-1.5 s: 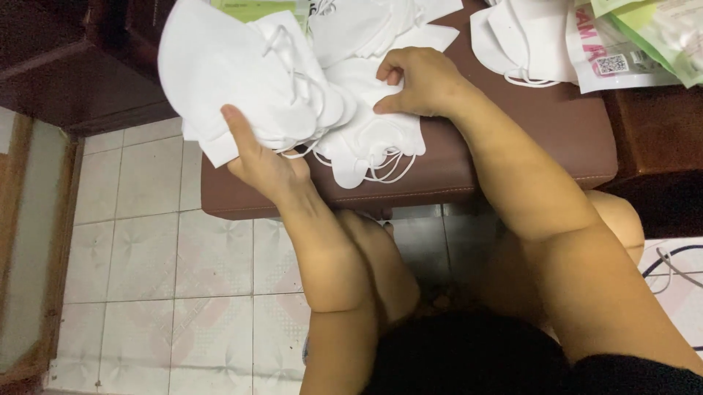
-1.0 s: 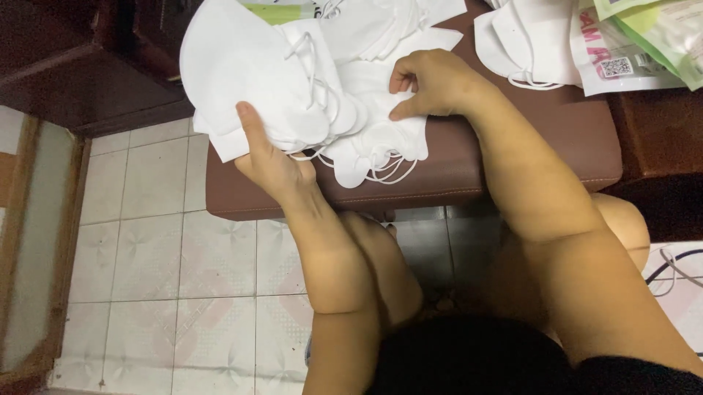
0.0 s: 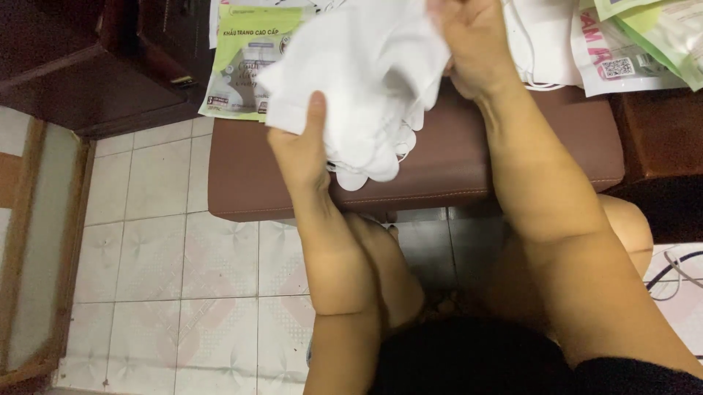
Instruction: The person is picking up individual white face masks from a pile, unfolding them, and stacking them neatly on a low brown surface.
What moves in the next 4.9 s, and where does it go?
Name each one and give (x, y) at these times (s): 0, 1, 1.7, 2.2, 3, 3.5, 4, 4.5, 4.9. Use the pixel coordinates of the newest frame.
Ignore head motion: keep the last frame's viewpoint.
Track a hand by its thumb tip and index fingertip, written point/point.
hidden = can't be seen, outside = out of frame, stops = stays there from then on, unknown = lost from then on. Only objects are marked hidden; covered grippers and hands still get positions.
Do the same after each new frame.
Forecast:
stack of white face masks: (338, 97) (307, 90) (291, 84) (285, 83) (330, 90) (273, 90) (273, 88) (356, 103) (311, 85)
white face mask: hidden hidden (375, 116) (374, 78) (359, 89) hidden hidden hidden hidden
white face mask: hidden hidden hidden hidden hidden (381, 117) (378, 107) (378, 92) hidden
left hand: (316, 97)/(302, 92) (291, 111)/(293, 94) (250, 106)/(255, 94) (245, 108)/(251, 94) (315, 95)/(300, 84) (248, 115)/(224, 101) (250, 114)/(245, 105) (327, 102)/(336, 88) (267, 105)/(267, 107)
right hand: (429, 12)/(425, 10) (432, 23)/(435, 3) (392, 57)/(397, 45) (401, 54)/(406, 48) (400, 22)/(400, 19) (374, 99)/(387, 72) (394, 80)/(396, 63) (396, 50)/(402, 40) (403, 38)/(402, 40)

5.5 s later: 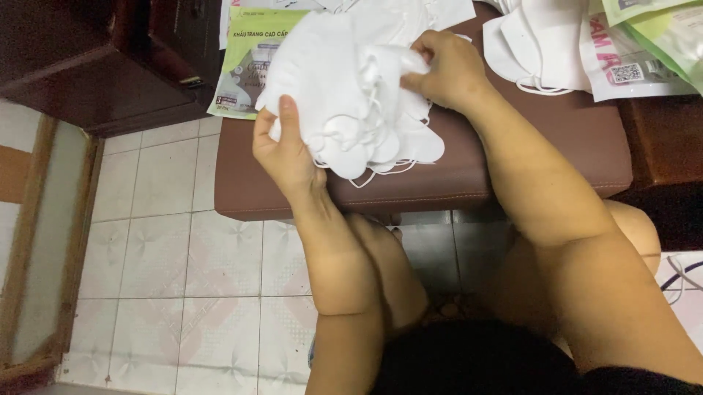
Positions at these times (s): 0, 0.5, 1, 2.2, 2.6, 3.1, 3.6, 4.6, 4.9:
stack of white face masks: (324, 93) (336, 90) (353, 88) (293, 87) (344, 69) (284, 64) (281, 65) (312, 70) (312, 66)
white face mask: (395, 88) (417, 46) (361, 68) hidden hidden hidden hidden hidden hidden
white face mask: hidden hidden hidden (389, 41) (355, 57) hidden hidden hidden hidden
white face mask: hidden hidden hidden hidden hidden (369, 94) (389, 58) hidden hidden
left hand: (283, 102)/(285, 103) (315, 96)/(312, 99) (322, 90)/(322, 93) (277, 108)/(270, 87) (329, 88)/(317, 72) (276, 107)/(269, 95) (271, 109)/(264, 96) (307, 97)/(242, 80) (309, 106)/(310, 89)
right hand: (411, 81)/(417, 56) (440, 13)/(439, 8) (407, 41)/(408, 20) (426, 20)/(428, 1) (393, 55)/(398, 56) (378, 107)/(381, 70) (428, 38)/(432, 38) (397, 68)/(412, 40) (406, 70)/(405, 50)

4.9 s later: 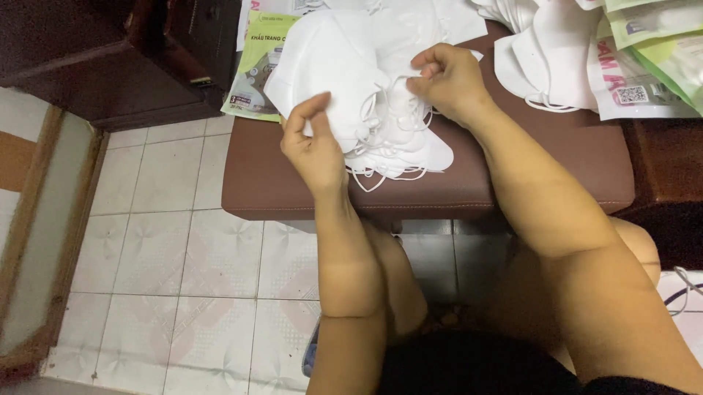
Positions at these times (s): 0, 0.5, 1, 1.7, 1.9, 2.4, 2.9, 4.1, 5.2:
stack of white face masks: (327, 77) (320, 77) (314, 74) (318, 75) (318, 74) (344, 81) (305, 74) (301, 73) (294, 90)
white face mask: (404, 93) (411, 71) (407, 97) (397, 103) (400, 97) (395, 70) hidden hidden hidden
left hand: (322, 115)/(324, 98) (312, 113)/(305, 92) (311, 112)/(299, 91) (313, 112)/(303, 91) (313, 113)/(303, 92) (338, 98)/(335, 87) (295, 109)/(272, 92) (286, 110)/(281, 99) (283, 120)/(223, 115)
right hand: (416, 86)/(416, 66) (453, 27)/(450, 20) (475, 8)/(447, 23) (419, 109)/(437, 92) (426, 93)/(436, 83) (423, 65)/(428, 17) (397, 101)/(400, 63) (415, 98)/(413, 77) (391, 130)/(395, 93)

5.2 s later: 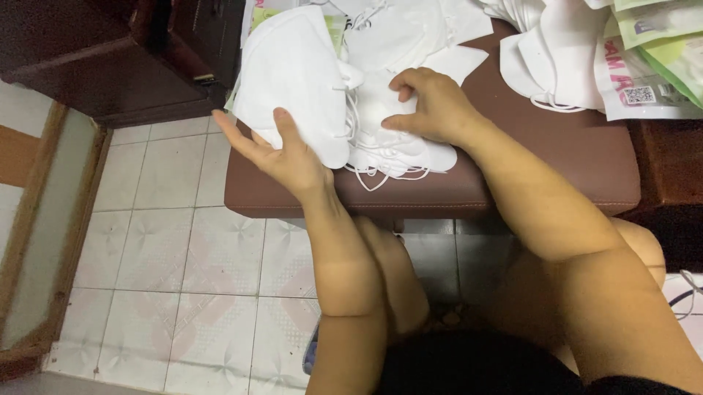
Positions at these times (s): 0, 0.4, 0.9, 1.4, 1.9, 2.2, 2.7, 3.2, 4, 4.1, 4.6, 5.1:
stack of white face masks: (294, 86) (292, 83) (333, 88) (291, 84) (306, 80) (315, 73) (345, 83) (340, 86) (349, 86) (334, 81) (287, 87) (302, 89)
white face mask: (382, 108) (378, 45) (341, 77) hidden hidden hidden hidden hidden hidden hidden hidden hidden
white face mask: hidden hidden hidden (382, 104) (389, 105) (399, 82) (404, 74) (405, 50) (364, 78) hidden hidden hidden
left hand: (283, 116)/(222, 111) (283, 113)/(275, 97) (312, 98)/(313, 94) (276, 117)/(205, 119) (293, 111)/(284, 94) (302, 108)/(292, 89) (316, 107)/(310, 84) (311, 112)/(306, 89) (338, 90)/(324, 76) (309, 99)/(297, 84) (272, 120)/(247, 104) (283, 116)/(278, 100)
right hand: (393, 126)/(397, 89) (422, 62)/(425, 39) (398, 82)/(395, 61) (397, 118)/(393, 102) (400, 110)/(402, 79) (422, 84)/(421, 43) (415, 82)/(424, 39) (429, 51)/(437, 39) (387, 67)/(381, 45) (399, 50)/(398, 31) (413, 113)/(417, 73) (425, 97)/(433, 49)

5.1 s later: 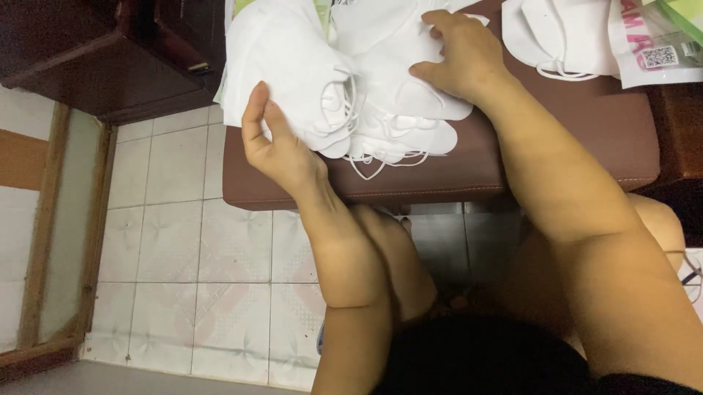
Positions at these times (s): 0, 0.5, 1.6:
stack of white face masks: (288, 75) (299, 77) (306, 80)
white face mask: (401, 71) (406, 48) hidden
left hand: (271, 106)/(264, 89) (279, 107)/(269, 88) (277, 99)/(281, 90)
right hand: (421, 71)/(427, 17) (450, 11)/(449, 2) (437, 33)/(438, 14)

